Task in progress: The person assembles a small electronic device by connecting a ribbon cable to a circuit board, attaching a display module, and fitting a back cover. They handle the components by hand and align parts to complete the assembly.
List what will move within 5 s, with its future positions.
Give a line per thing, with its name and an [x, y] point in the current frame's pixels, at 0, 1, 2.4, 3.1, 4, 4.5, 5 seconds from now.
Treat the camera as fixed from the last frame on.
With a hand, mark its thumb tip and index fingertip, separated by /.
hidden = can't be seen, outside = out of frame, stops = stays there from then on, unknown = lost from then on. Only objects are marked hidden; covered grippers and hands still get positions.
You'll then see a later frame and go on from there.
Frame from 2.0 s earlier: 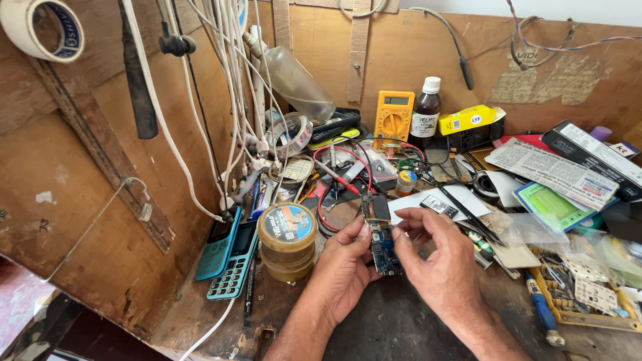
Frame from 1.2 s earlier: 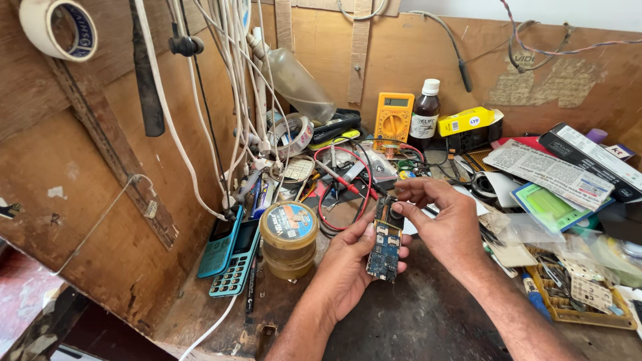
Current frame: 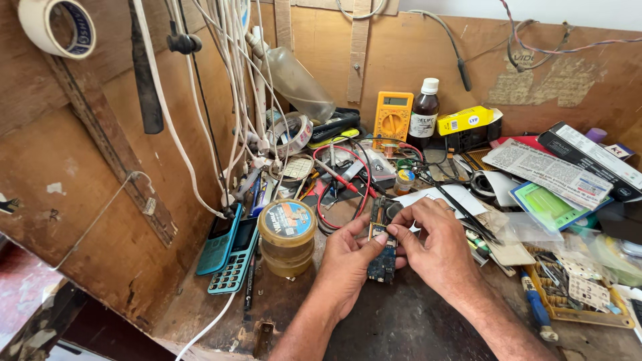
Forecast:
phone circuit board with display: [383, 241] [386, 242] [391, 246] [388, 241] [380, 227] [379, 226] [377, 220]
thin yellow rubber band: [381, 227] [399, 217] hidden hidden hidden hidden hidden
left hand: [387, 235]/[387, 214] [385, 236]/[390, 218] [389, 240]/[390, 221] [382, 229]/[395, 224] [368, 225]/[392, 214] [374, 234]/[384, 210] [371, 229]/[389, 207]
right hand: [391, 229]/[400, 224] [423, 209]/[420, 215] [373, 190]/[379, 184] [399, 217]/[396, 217] [388, 190]/[389, 196] [409, 207]/[406, 206] [386, 235]/[383, 243]

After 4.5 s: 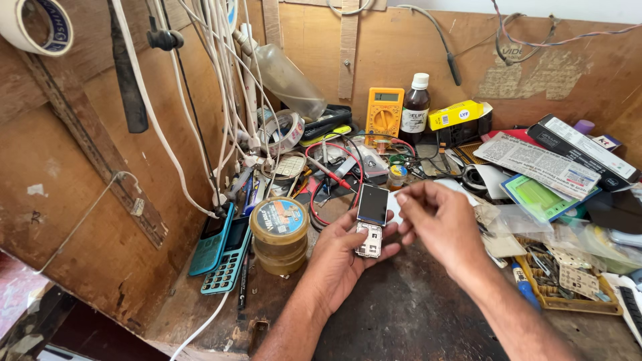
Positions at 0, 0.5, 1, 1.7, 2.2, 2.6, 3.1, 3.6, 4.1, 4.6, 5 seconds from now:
left hand: [367, 230]/[377, 206] [363, 225]/[381, 203] [379, 233]/[380, 214] [383, 240]/[388, 218] [381, 242]/[385, 214] [382, 246]/[384, 215] [379, 248]/[381, 211] [380, 245]/[383, 213] [381, 245]/[384, 215] [380, 246]/[384, 212] [378, 251]/[383, 212]
right hand: [401, 202]/[398, 202] [379, 230]/[376, 238] [402, 231]/[402, 226] [385, 224]/[397, 192] [401, 247]/[403, 237] [397, 263]/[397, 253] [396, 264]/[397, 253] [390, 262]/[393, 253] [390, 262]/[390, 252] [392, 262]/[392, 253] [398, 259]/[397, 252]

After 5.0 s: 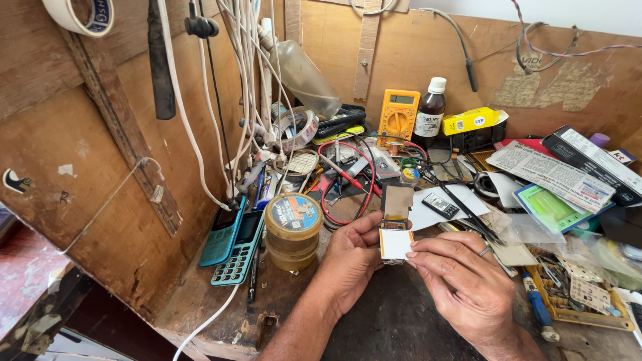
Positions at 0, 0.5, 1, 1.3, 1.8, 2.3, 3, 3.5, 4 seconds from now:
right hand: [415, 262]/[416, 254] [416, 259]/[416, 251] [419, 250]/[421, 241] [419, 246]/[423, 237] [421, 246]/[424, 238] [420, 248]/[423, 239] [418, 250]/[421, 239] [422, 206]/[424, 192] [419, 198]/[421, 188]

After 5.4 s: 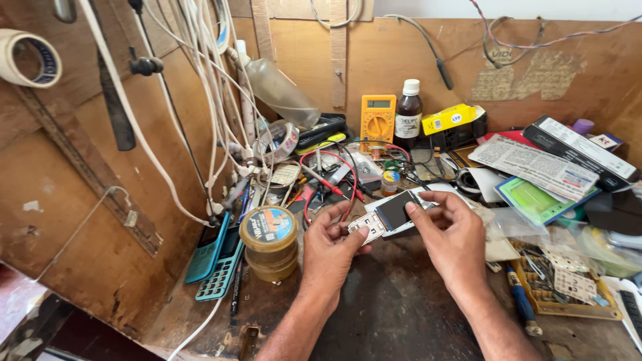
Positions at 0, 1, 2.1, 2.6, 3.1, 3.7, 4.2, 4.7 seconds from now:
phone circuit board with display: [384, 219] [394, 238] [394, 241] [396, 242] [395, 240] [395, 239] [388, 241] [387, 241]
left hand: [363, 229]/[348, 204] [371, 234]/[356, 205] [360, 225]/[360, 218] [372, 225]/[372, 222] [365, 210]/[369, 205] [366, 231]/[367, 226] [364, 230]/[366, 224] [362, 222]/[351, 213]
right hand: [410, 207]/[419, 198] [387, 236]/[391, 230] [388, 238]/[395, 231] [385, 239]/[394, 230] [387, 237]/[395, 229] [380, 240]/[389, 208] [373, 260]/[379, 224] [375, 259]/[379, 224]

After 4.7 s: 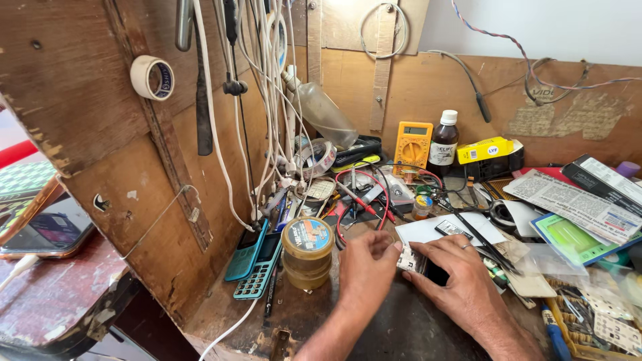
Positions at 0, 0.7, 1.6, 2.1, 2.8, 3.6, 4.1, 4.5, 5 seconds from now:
phone circuit board with display: [421, 264] [448, 241] [453, 238] [449, 234] [443, 241] [445, 241] [443, 244] [445, 245] [449, 242]
stack of round amber tubs with blue label: [307, 252] [311, 247] [398, 151] [420, 165] [414, 169] [410, 176] stops
translucent phone cover frame: [316, 198] [316, 198] [316, 198] [316, 198] [316, 198] hidden hidden [320, 201] [363, 220]
left hand: [399, 243]/[387, 233] [342, 258]/[269, 219] [424, 171]/[375, 123] [439, 179]/[404, 146] [433, 187]/[399, 148] [323, 207]/[323, 204] [306, 192]/[308, 181] [304, 186]/[309, 187] [351, 197]/[340, 197]
right hand: [409, 280]/[415, 246] [433, 247]/[448, 225] [437, 240]/[453, 221] [435, 238]/[448, 216] [431, 246]/[441, 223] [430, 248]/[446, 224] [428, 251]/[444, 226] [430, 251]/[445, 227] [434, 247]/[451, 226]

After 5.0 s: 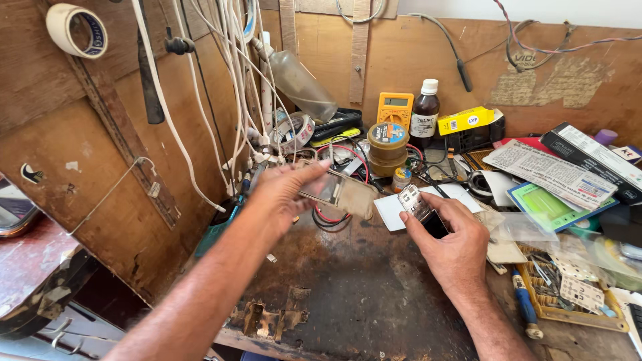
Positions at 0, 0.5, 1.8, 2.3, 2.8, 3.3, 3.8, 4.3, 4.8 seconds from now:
phone circuit board with display: [422, 211] [436, 203] [427, 210] [402, 215] [402, 213] [402, 213] [400, 216] [410, 212] [465, 231]
translucent phone cover frame: [338, 192] [339, 214] [360, 233] [360, 232] [364, 225] [370, 223] [369, 226] [373, 220] [372, 220]
left hand: [323, 168]/[313, 168] [332, 190]/[336, 189] [341, 231]/[338, 207] [349, 236]/[348, 206] [352, 232]/[351, 198] [355, 230]/[357, 202] [359, 228]/[356, 203] [359, 228]/[357, 198] [357, 226]/[355, 197]
right hand: [407, 217]/[424, 195] [422, 205]/[437, 188] [419, 206]/[426, 191] [388, 223]/[403, 198] [389, 221]/[403, 201] [387, 215]/[401, 193] [387, 221]/[397, 201] [395, 217]/[405, 195] [462, 198]/[460, 187]

